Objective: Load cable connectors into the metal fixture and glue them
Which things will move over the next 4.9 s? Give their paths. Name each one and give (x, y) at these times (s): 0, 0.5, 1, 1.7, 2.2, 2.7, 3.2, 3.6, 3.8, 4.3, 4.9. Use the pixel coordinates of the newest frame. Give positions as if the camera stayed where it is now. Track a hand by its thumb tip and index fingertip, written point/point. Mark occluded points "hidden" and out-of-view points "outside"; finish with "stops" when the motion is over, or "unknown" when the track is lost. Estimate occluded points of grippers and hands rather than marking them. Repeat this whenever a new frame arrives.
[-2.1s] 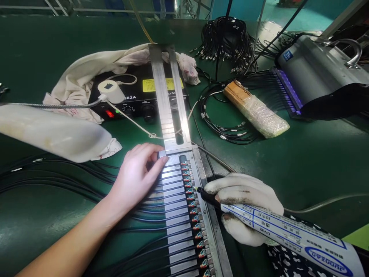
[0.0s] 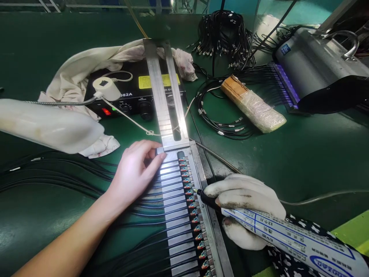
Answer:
glue dispenser syringe with blue and white label: (279, 233) (276, 228) (286, 251) (283, 247) (281, 241) (290, 256) (282, 252) (284, 255) (284, 255) (282, 250) (289, 270)
right hand: (225, 213)/(219, 207) (222, 210)/(217, 201) (233, 229)/(226, 220) (230, 227)/(222, 219) (229, 223)/(222, 215) (234, 235)/(228, 225) (232, 234)/(224, 224) (229, 231)/(224, 228) (231, 231)/(225, 229) (230, 230)/(224, 224) (236, 249)/(230, 240)

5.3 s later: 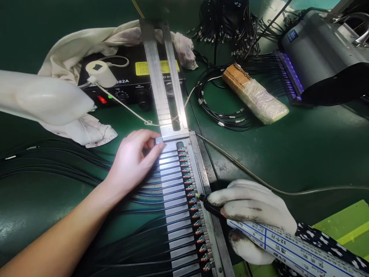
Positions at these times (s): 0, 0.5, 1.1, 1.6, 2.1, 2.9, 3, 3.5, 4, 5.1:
glue dispenser syringe with blue and white label: (283, 245) (286, 250) (284, 247) (297, 263) (289, 264) (292, 268) (292, 268) (292, 268) (288, 262) outside
right hand: (236, 229)/(224, 220) (239, 228)/(225, 223) (234, 229)/(225, 219) (248, 248)/(233, 229) (243, 249)/(228, 232) (245, 250)/(231, 239) (244, 253)/(231, 238) (243, 253)/(230, 238) (238, 242)/(230, 234) (253, 269)/(233, 246)

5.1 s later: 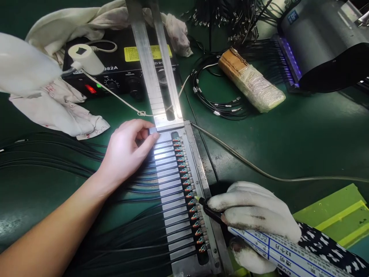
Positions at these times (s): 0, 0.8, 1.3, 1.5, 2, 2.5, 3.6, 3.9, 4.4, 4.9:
glue dispenser syringe with blue and white label: (284, 255) (286, 258) (288, 260) (289, 259) (283, 251) (288, 257) (288, 259) outside (293, 272) (296, 276)
right hand: (242, 245)/(225, 227) (244, 253)/(225, 230) (247, 255)/(228, 236) (247, 253)/(227, 234) (240, 240)/(224, 224) (242, 249)/(227, 233) (243, 252)/(226, 232) (260, 269)/(238, 247) (250, 264)/(228, 238) (247, 266)/(231, 245)

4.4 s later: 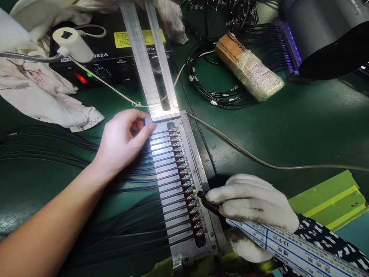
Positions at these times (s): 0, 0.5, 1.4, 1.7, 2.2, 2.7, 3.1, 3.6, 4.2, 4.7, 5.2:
glue dispenser syringe with blue and white label: (282, 245) (285, 250) (281, 243) (292, 250) (290, 263) (292, 268) (290, 265) (290, 264) (287, 259) (296, 265) outside
right hand: (242, 240)/(223, 220) (239, 242)/(225, 226) (239, 235)/(224, 219) (245, 243)/(230, 225) (237, 255)/(225, 234) (245, 256)/(226, 237) (246, 255)/(226, 237) (244, 256)/(225, 236) (244, 254)/(226, 231) (247, 258)/(231, 235) (248, 271)/(231, 245)

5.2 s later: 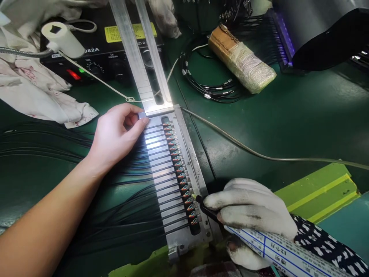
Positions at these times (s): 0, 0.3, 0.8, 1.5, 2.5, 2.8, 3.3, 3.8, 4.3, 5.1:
glue dispenser syringe with blue and white label: (279, 253) (277, 251) (280, 255) (278, 250) (287, 275) (285, 271) (287, 272) outside outside (287, 271)
right hand: (233, 249)/(220, 228) (230, 245)/(219, 227) (241, 255)/(221, 231) (236, 245)/(220, 224) (243, 274)/(225, 244) (225, 264)/(222, 239) (241, 264)/(222, 240) (245, 268)/(225, 245) (245, 270)/(224, 243) (239, 263)/(222, 238)

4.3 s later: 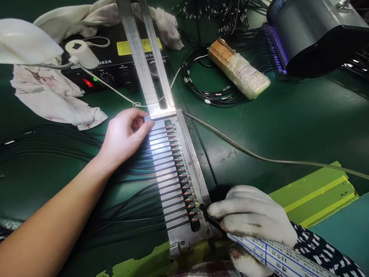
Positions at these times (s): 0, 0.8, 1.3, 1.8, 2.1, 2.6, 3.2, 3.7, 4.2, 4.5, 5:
glue dispenser syringe with blue and white label: (280, 261) (276, 254) (277, 257) (285, 265) (281, 264) outside (284, 276) outside outside (283, 271) (283, 271)
right hand: (240, 255)/(221, 234) (234, 249)/(220, 229) (238, 251)/(221, 232) (240, 254)/(226, 236) (237, 254)/(222, 236) (250, 270)/(230, 248) (235, 269)/(223, 245) (233, 272)/(225, 247) outside/(226, 246) (229, 269)/(224, 242) (230, 270)/(224, 244)

